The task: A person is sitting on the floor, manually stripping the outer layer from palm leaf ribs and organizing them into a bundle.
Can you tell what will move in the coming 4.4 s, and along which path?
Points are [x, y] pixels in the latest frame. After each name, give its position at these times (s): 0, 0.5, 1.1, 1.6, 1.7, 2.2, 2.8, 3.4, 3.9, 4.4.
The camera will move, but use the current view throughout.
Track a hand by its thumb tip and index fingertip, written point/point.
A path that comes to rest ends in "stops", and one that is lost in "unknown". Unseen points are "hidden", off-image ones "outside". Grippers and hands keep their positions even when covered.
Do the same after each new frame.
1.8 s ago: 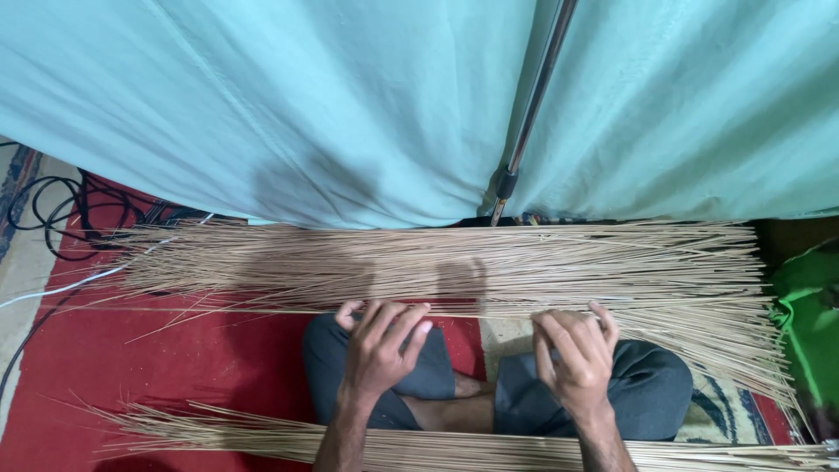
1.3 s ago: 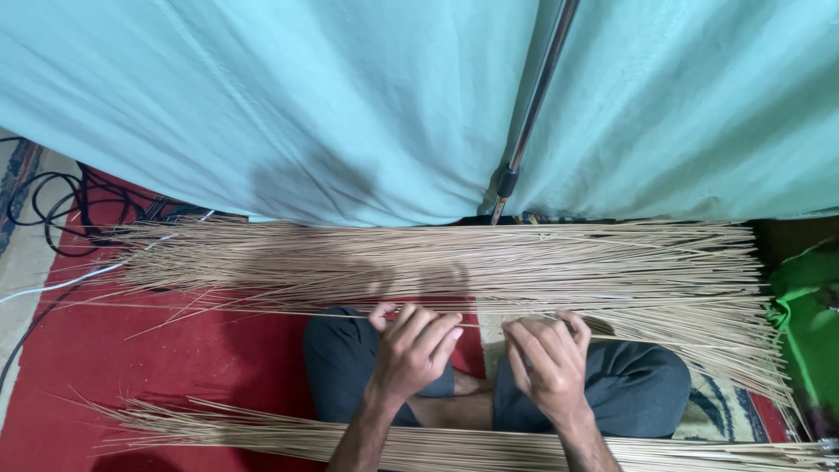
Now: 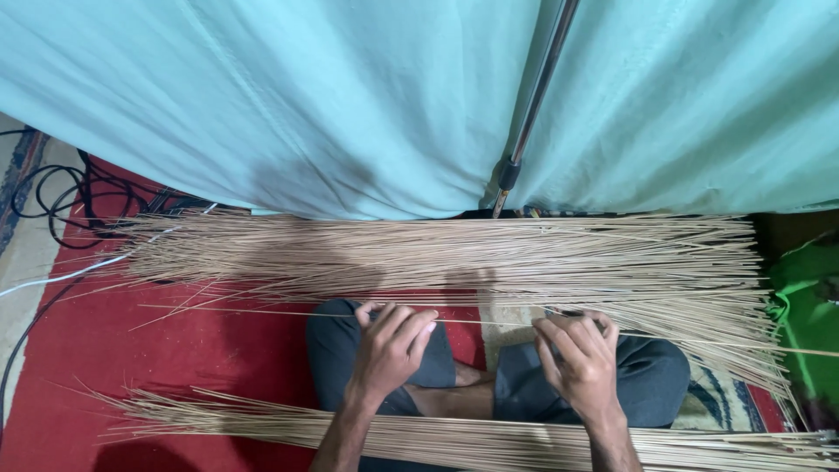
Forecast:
bundle of palm leaf ribs: [485, 442] [485, 442] [485, 443] [486, 449] [485, 447] [487, 380] [487, 387] [484, 388] [438, 388] [378, 376]
single thin palm leaf rib: [505, 324] [505, 378] hidden hidden hidden hidden hidden hidden hidden hidden
left hand: [431, 324]/[435, 314] [409, 370]/[413, 368] [397, 433]/[406, 395] [434, 467]/[445, 429] [438, 465]/[445, 435] [436, 380]/[437, 367] [436, 383]/[439, 375] [437, 383]/[435, 377] [459, 392]/[464, 376] [419, 372]/[420, 367]
right hand: [538, 334]/[537, 320] [547, 392]/[545, 384] [519, 467]/[524, 412] [522, 455]/[500, 419] [517, 452]/[499, 422] [514, 400]/[511, 374] [511, 392]/[513, 380] [532, 397]/[528, 390] [512, 395]/[511, 379] [538, 362]/[535, 358]

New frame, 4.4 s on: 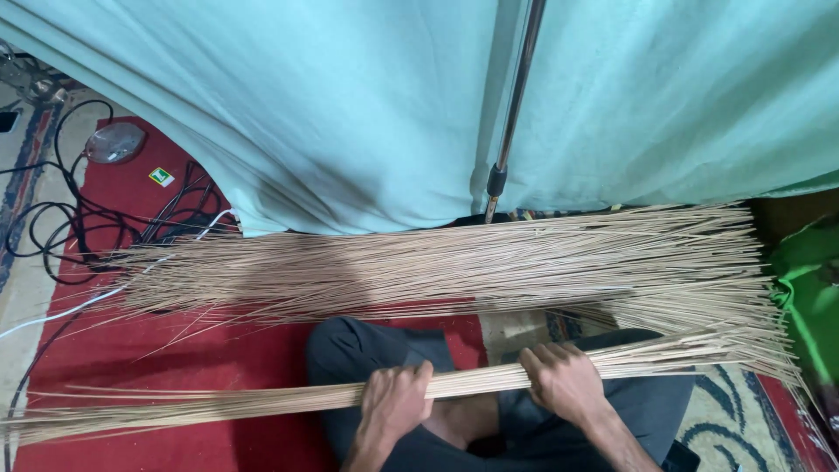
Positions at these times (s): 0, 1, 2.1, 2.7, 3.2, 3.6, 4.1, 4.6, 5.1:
bundle of palm leaf ribs: [374, 392] [345, 349] [272, 328] [263, 323] [213, 329] [225, 330] [251, 329] [287, 350] [323, 362]
left hand: [418, 383]/[419, 378] [441, 330]/[442, 322] [416, 299]/[416, 310] [449, 305]/[448, 310] [439, 323]/[445, 329] [447, 324]/[454, 330] [471, 342]/[470, 351] [486, 350]/[487, 352] [502, 348]/[503, 350]
right hand: [538, 366]/[534, 361] [493, 323]/[496, 319] [646, 279]/[556, 251] [641, 273]/[581, 266] [535, 290]/[507, 288] [543, 302]/[513, 301] [599, 318]/[557, 309] [575, 323]/[539, 306] [526, 340]/[536, 343]

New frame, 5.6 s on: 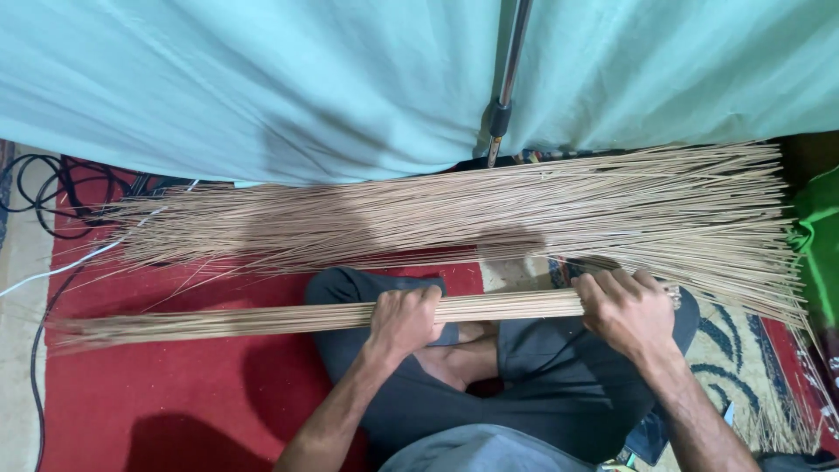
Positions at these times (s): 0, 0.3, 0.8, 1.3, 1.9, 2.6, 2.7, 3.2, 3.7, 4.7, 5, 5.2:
bundle of palm leaf ribs: [367, 315] [394, 322] [435, 308] [487, 327] [504, 351] [497, 352] [496, 354] [485, 366] stops
single thin palm leaf rib: hidden hidden hidden hidden hidden hidden hidden hidden hidden [470, 219] [468, 245] [467, 264]
left hand: [437, 316]/[429, 307] [473, 320]/[468, 313] [409, 308]/[405, 305] [451, 333]/[449, 321] [430, 359]/[424, 352] [435, 379]/[440, 327] [434, 380]/[444, 327] [446, 332]/[452, 301] [415, 232]/[416, 226] [356, 244]/[361, 230] [329, 264]/[339, 253] [314, 276]/[335, 266]
right hand: [593, 295]/[596, 291] [544, 302]/[542, 300] [595, 310]/[593, 296] [533, 324]/[530, 318] [537, 352]/[530, 338] [519, 378]/[502, 328] [517, 380]/[500, 327] [502, 364]/[497, 310] [495, 228]/[490, 214] [597, 197]/[585, 196] [577, 238]/[577, 223] [506, 268]/[500, 258]

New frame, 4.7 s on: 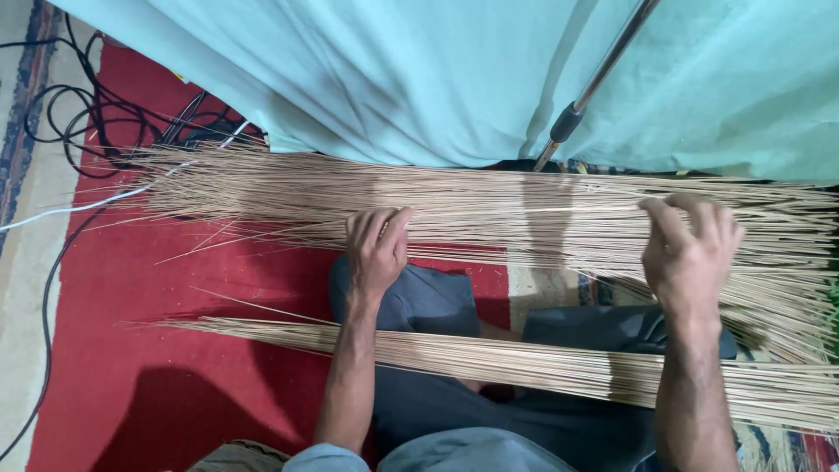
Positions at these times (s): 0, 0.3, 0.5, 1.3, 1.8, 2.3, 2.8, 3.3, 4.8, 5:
single thin palm leaf rib: [524, 210] [522, 235] [525, 253] [533, 266] [550, 274] [522, 261] [480, 262] [456, 265] [457, 269] [450, 276]
left hand: [402, 220]/[411, 207] [377, 237]/[390, 226] [367, 246]/[388, 238] [411, 265]/[427, 259] [471, 268]/[485, 264] [466, 267]/[472, 253] [442, 260]/[454, 255] [461, 264]/[472, 259] [469, 273]/[472, 262] [506, 280]/[514, 268]
right hand: [656, 204]/[644, 202] [632, 242]/[635, 227] [562, 262]/[559, 251] [534, 269]/[528, 264] [514, 272]/[503, 270] [550, 259]/[539, 257] [573, 265]/[563, 265] [547, 269]/[535, 267] [557, 276]/[538, 268] [543, 277]/[522, 271]

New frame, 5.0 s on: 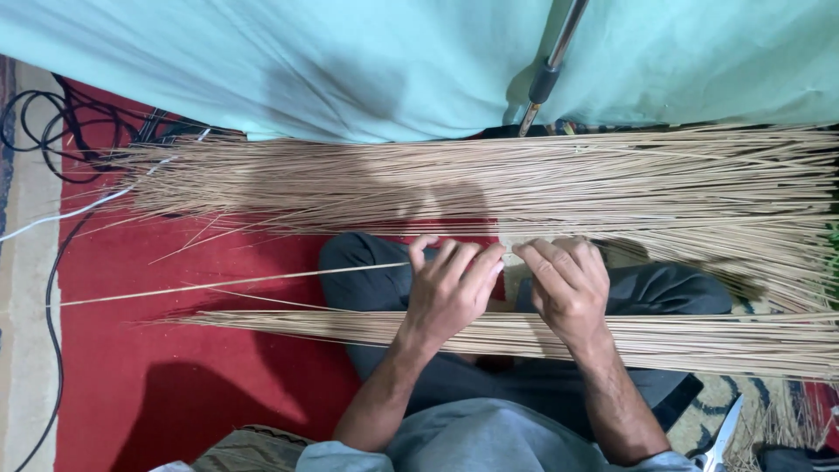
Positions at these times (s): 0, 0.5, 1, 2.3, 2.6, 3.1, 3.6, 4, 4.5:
single thin palm leaf rib: [439, 260] [436, 242] [442, 237] [524, 239] [549, 262] [521, 253] [514, 309] hidden hidden
left hand: [497, 259]/[505, 246] [467, 239]/[478, 233] [443, 238]/[448, 231] [427, 244]/[438, 239] [468, 266]/[476, 261] [389, 254]/[395, 250] [350, 307]/[352, 298] [356, 315]/[360, 304] [400, 253]/[401, 247]
right hand: [534, 253]/[513, 249] [553, 240]/[544, 237] [592, 229]/[573, 229] [574, 239]/[565, 235] [518, 266]/[508, 263] [581, 259]/[576, 255] [628, 324]/[622, 310] [631, 329]/[624, 317] [600, 234]/[596, 225]

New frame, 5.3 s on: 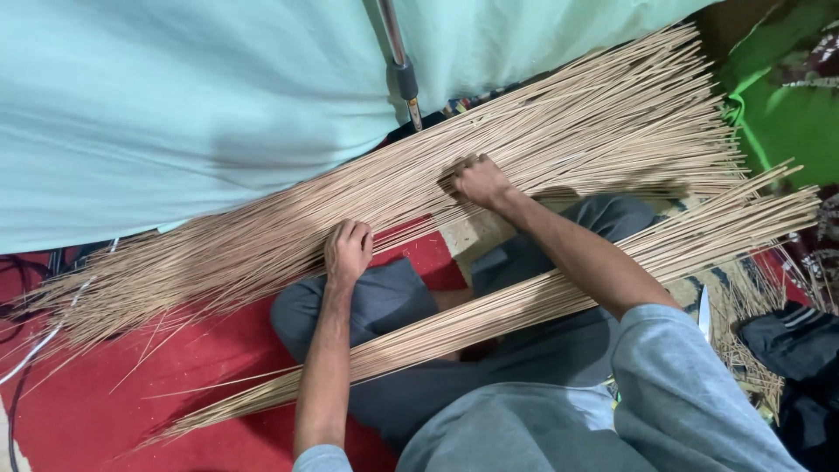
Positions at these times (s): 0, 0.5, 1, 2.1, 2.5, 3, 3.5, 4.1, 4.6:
single thin palm leaf rib: hidden hidden [479, 186] [435, 294] [414, 307] [392, 297] [357, 299] [346, 305] [310, 330]
left hand: [369, 232]/[367, 232] [363, 228]/[361, 226] [303, 258]/[307, 249] [300, 337]/[313, 323] [367, 324]/[376, 310] [350, 321]/[344, 303] [328, 316]/[328, 306] [357, 307]/[359, 300] [390, 298]/[393, 291]
right hand: [463, 190]/[462, 183] [468, 181]/[468, 182] [485, 180]/[481, 182] [418, 300]/[408, 300] [396, 316]/[382, 313] [442, 281]/[430, 279] [472, 256]/[458, 257] [452, 266]/[440, 267] [417, 289]/[407, 291]

